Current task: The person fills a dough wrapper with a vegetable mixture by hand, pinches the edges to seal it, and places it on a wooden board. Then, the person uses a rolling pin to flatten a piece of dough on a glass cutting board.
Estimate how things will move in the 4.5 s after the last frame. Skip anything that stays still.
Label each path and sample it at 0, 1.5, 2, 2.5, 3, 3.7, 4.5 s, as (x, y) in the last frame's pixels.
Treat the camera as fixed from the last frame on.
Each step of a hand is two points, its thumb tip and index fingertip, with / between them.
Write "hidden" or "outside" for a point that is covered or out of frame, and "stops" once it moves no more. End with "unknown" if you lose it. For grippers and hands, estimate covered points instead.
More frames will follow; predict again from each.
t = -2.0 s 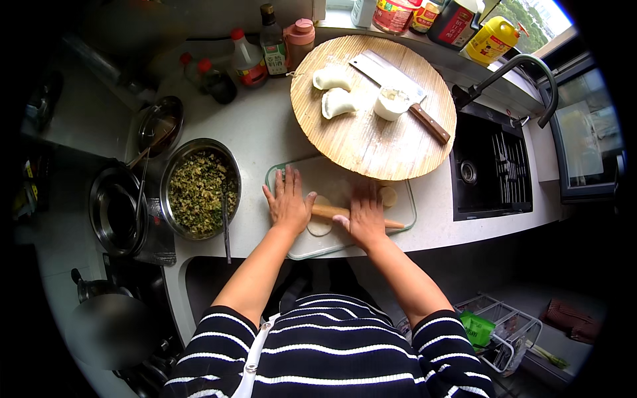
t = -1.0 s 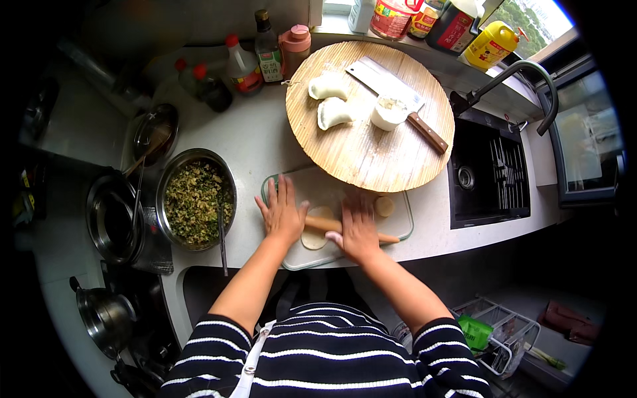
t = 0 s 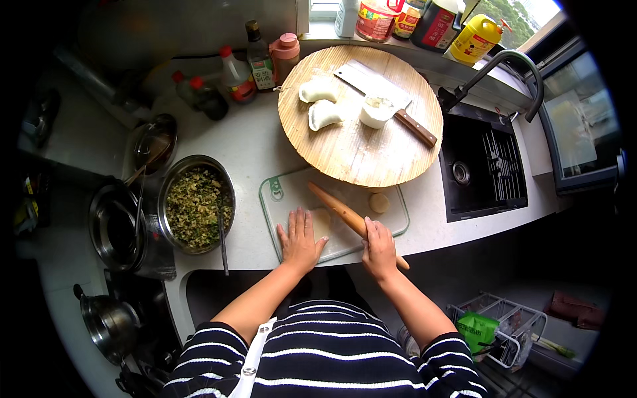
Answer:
wooden rolling pin: (354, 221) (331, 219) (331, 227) (335, 238) (353, 219) (321, 240) (322, 233)
left hand: (323, 240)/(305, 213) (311, 224)/(293, 194) (312, 232)/(297, 203) (312, 249)/(301, 218) (327, 249)/(330, 222) (303, 253)/(281, 224) (304, 248)/(279, 219)
right hand: (365, 242)/(367, 219) (321, 244)/(343, 206) (323, 256)/(347, 218) (339, 257)/(348, 232) (369, 244)/(373, 223) (328, 270)/(341, 232) (325, 265)/(345, 224)

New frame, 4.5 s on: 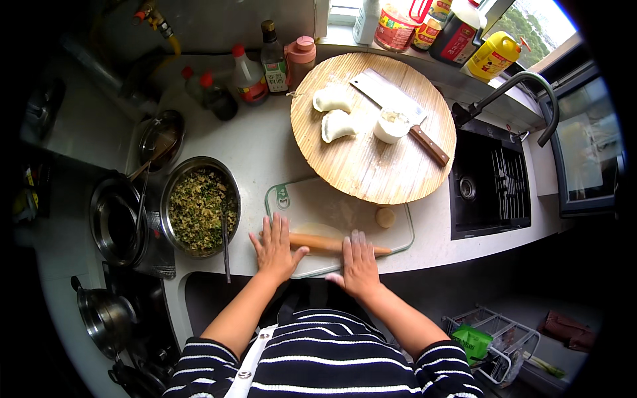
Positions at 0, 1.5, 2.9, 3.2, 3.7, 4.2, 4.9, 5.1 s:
wooden rolling pin: (324, 244) (333, 232) (363, 235) (334, 237) (328, 232) (325, 246) (321, 254) (323, 228)
flat dough wrapper: (315, 235) (315, 235) (311, 241) (311, 244) (314, 239) (314, 239) (306, 249) (315, 224)
left hand: (305, 257)/(281, 226) (315, 230)/(285, 198) (299, 243)/(292, 239) (299, 251)/(294, 249) (305, 233)/(290, 205) (304, 252)/(288, 224) (299, 260)/(282, 232) (313, 265)/(304, 233)
right hand: (326, 276)/(348, 236) (338, 247)/(368, 217) (391, 269)/(398, 253) (368, 262)/(371, 246) (331, 260)/(350, 228) (330, 279)/(351, 242) (347, 268)/(349, 250) (343, 249)/(350, 236)

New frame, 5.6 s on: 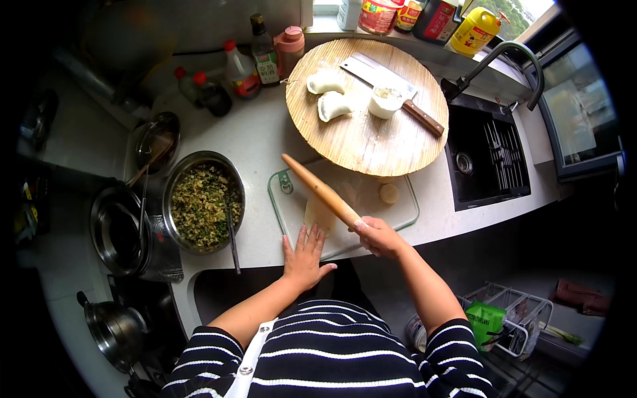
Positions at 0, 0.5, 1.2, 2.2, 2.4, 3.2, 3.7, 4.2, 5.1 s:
wooden rolling pin: (328, 197) (333, 237) (333, 236) (348, 218) (354, 209) (329, 233) (332, 223) (326, 229) (338, 239)
left hand: (334, 265)/(321, 232) (310, 229)/(295, 204) (311, 215)/(295, 190) (331, 233)/(313, 205) (342, 233)/(335, 201) (307, 248)/(284, 225) (311, 232)/(289, 206) (323, 248)/(306, 218) (319, 254)/(300, 224)
right hand: (354, 222)/(360, 236) (355, 248)/(363, 230) (339, 257)/(364, 221) (377, 250)/(380, 229) (380, 245)/(385, 224) (346, 255)/(352, 213) (349, 247)/(356, 205) (365, 242)/(362, 224) (356, 262)/(368, 224)

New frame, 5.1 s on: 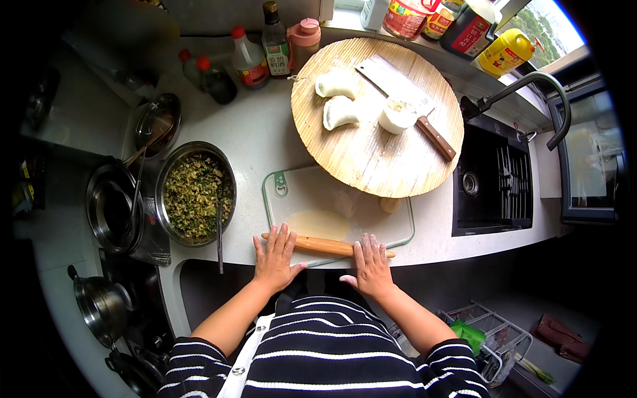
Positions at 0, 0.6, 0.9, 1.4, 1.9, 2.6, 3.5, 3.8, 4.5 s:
wooden rolling pin: (326, 246) (328, 260) (329, 215) (324, 217) (322, 233) (334, 216) (334, 221) (343, 209) (326, 222)
left hand: (306, 258)/(291, 226) (296, 278)/(287, 246) (306, 221)/(289, 190) (303, 221)/(280, 191) (306, 230)/(280, 199) (319, 214)/(298, 185) (302, 251)/(292, 218) (309, 218)/(309, 203) (292, 236)/(276, 221)
right hand: (342, 271)/(360, 235) (360, 266)/(353, 253) (342, 225)/(358, 198) (331, 233)/(357, 199) (329, 261)/(355, 227) (343, 239)/(373, 210) (362, 255)/(365, 236) (370, 247)/(376, 228) (358, 249)/(358, 230)

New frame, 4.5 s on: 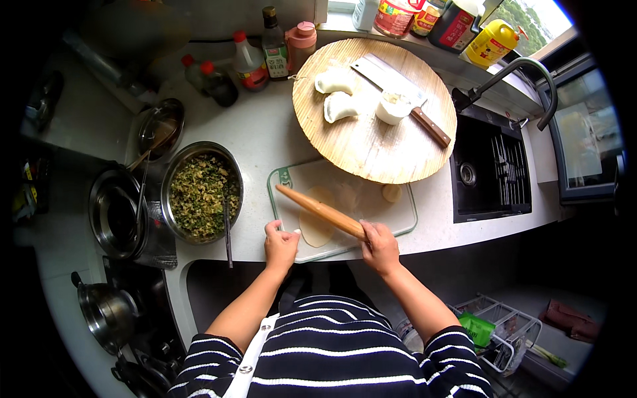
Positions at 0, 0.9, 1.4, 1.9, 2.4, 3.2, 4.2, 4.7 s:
wooden rolling pin: (331, 216) (336, 239) (354, 199) (330, 222) (337, 208) (327, 224) (355, 203) (361, 204)
left hand: (298, 232)/(282, 219) (304, 255)/(291, 222) (333, 230)/(327, 199) (314, 221)/(294, 191) (325, 202)/(308, 175) (305, 216)/(292, 190) (308, 223)/(300, 203) (320, 213)/(313, 208)
right hand: (364, 241)/(363, 222) (356, 255)/(364, 230) (380, 236)/(382, 215) (354, 233)/(361, 210) (349, 221)/(373, 192) (337, 233)/(354, 204) (377, 241)/(380, 220) (387, 234)/(387, 212)

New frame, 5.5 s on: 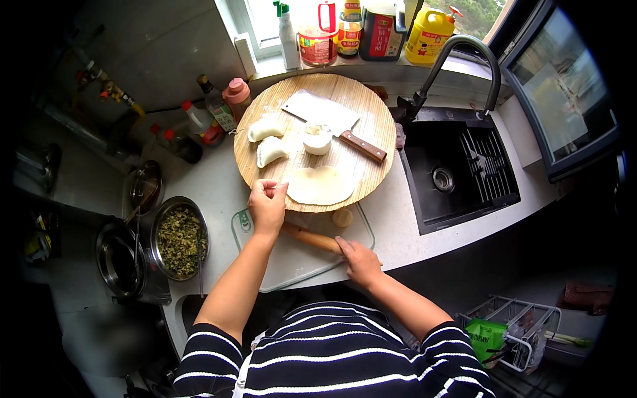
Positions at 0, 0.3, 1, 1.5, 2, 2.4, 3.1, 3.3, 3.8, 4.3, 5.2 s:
wooden rolling pin: (317, 240) (341, 236) (345, 228) (327, 226) (316, 228) (311, 224) (303, 227) (302, 226) (297, 225) (295, 228) (300, 228)
small round dough piece: (342, 217) (342, 217) (315, 251) (300, 242) (264, 238) (222, 231) (222, 231) (222, 231) (227, 226) hidden hidden
left hand: (289, 186)/(285, 187) (345, 267)/(344, 261) (317, 259)/(318, 247) (305, 239)/(299, 236) (300, 259)/(287, 232) (325, 265)/(308, 234) (299, 275)/(275, 247) (323, 260)/(300, 231) (272, 234)/(269, 222) (301, 270)/(288, 245) (296, 271)/(279, 243)
right hand: (350, 258)/(339, 238) (365, 255)/(359, 235) (366, 246)/(360, 225) (356, 246)/(349, 225) (351, 250)/(343, 230) (347, 249)/(340, 228) (341, 250)/(333, 230) stops

